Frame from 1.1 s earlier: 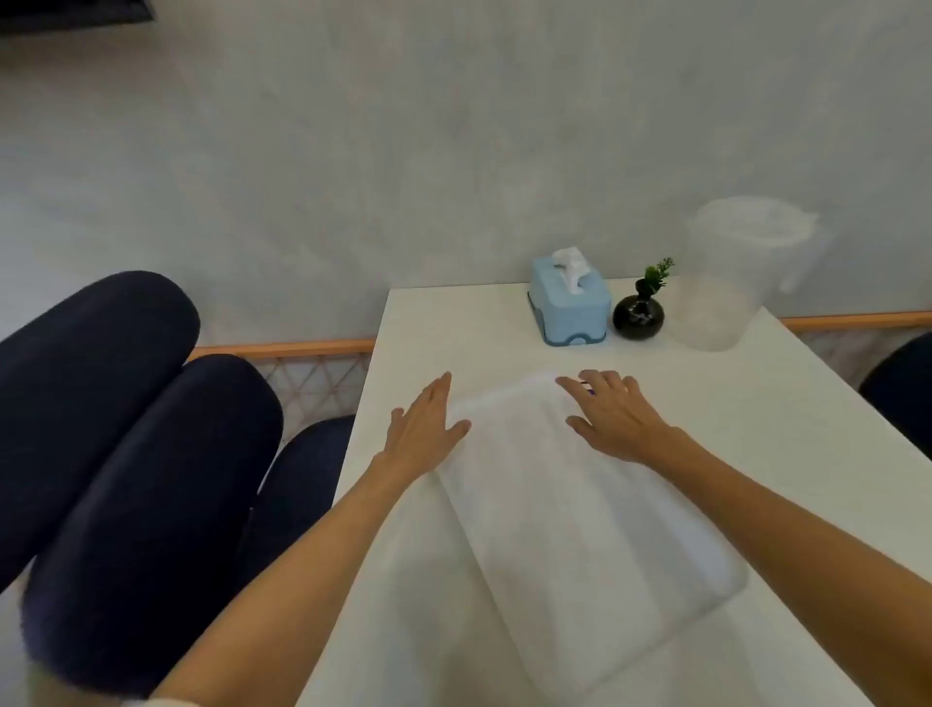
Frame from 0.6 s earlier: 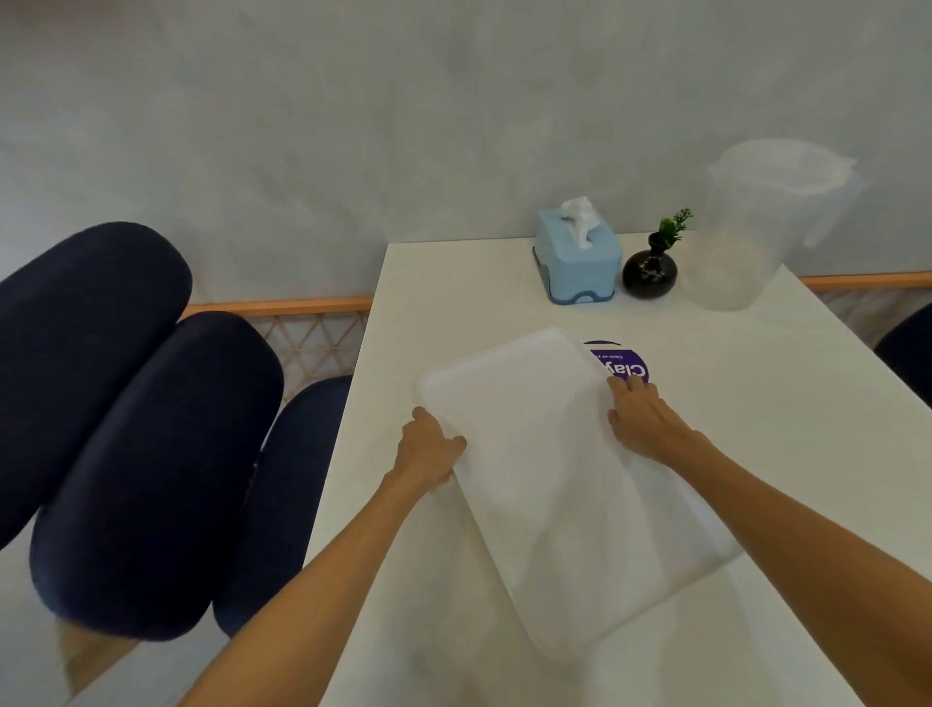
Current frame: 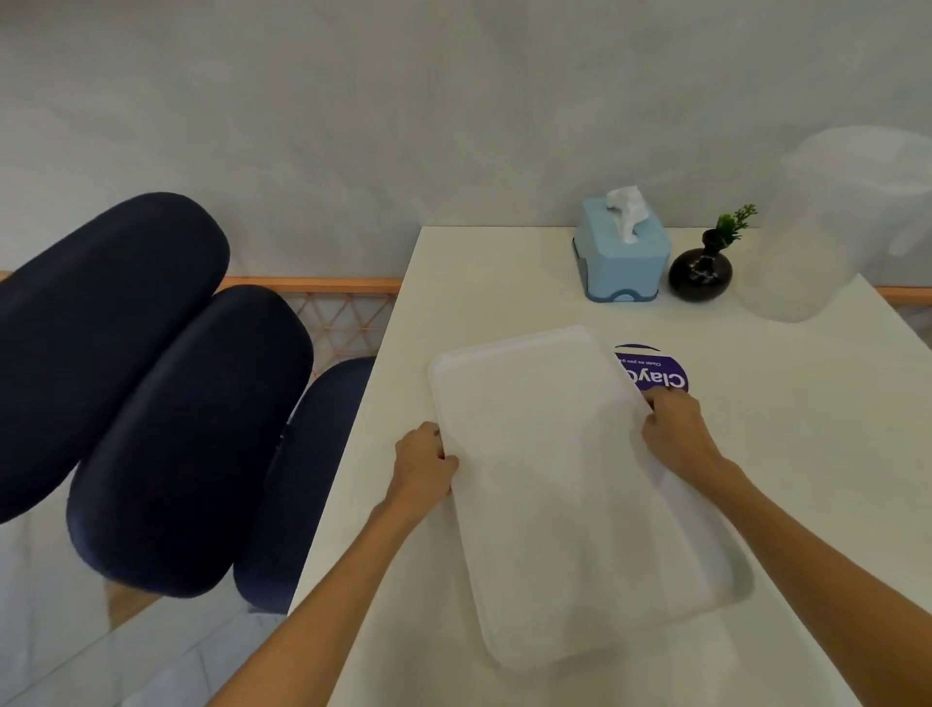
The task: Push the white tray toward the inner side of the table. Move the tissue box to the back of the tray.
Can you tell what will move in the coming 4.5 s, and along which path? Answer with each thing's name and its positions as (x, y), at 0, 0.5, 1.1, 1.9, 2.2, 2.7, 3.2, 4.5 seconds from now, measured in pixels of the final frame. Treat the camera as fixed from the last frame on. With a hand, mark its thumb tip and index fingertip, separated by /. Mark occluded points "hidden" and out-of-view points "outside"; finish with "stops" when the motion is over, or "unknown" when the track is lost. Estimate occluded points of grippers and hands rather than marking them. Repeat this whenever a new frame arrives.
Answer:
white plastic tray: (568, 484) (501, 444) (506, 445) (486, 431) stops
light blue tissue box: (622, 251) (622, 251) (622, 251) (622, 251) (626, 249) (611, 256) (551, 258) (468, 227)
left hand: (449, 461)/(447, 442) (386, 402)/(390, 405) (379, 389)/(382, 397) (573, 230)/(560, 213) (602, 198)/(584, 189) (586, 204)/(571, 210) (509, 226)/(503, 241) (428, 204)/(427, 220)
right hand: (662, 423)/(648, 421) (595, 407)/(590, 398) (579, 413)/(580, 399) (631, 281)/(659, 264) (629, 265)/(672, 246) (634, 246)/(672, 250) (596, 240)/(601, 243) (502, 202)/(514, 216)

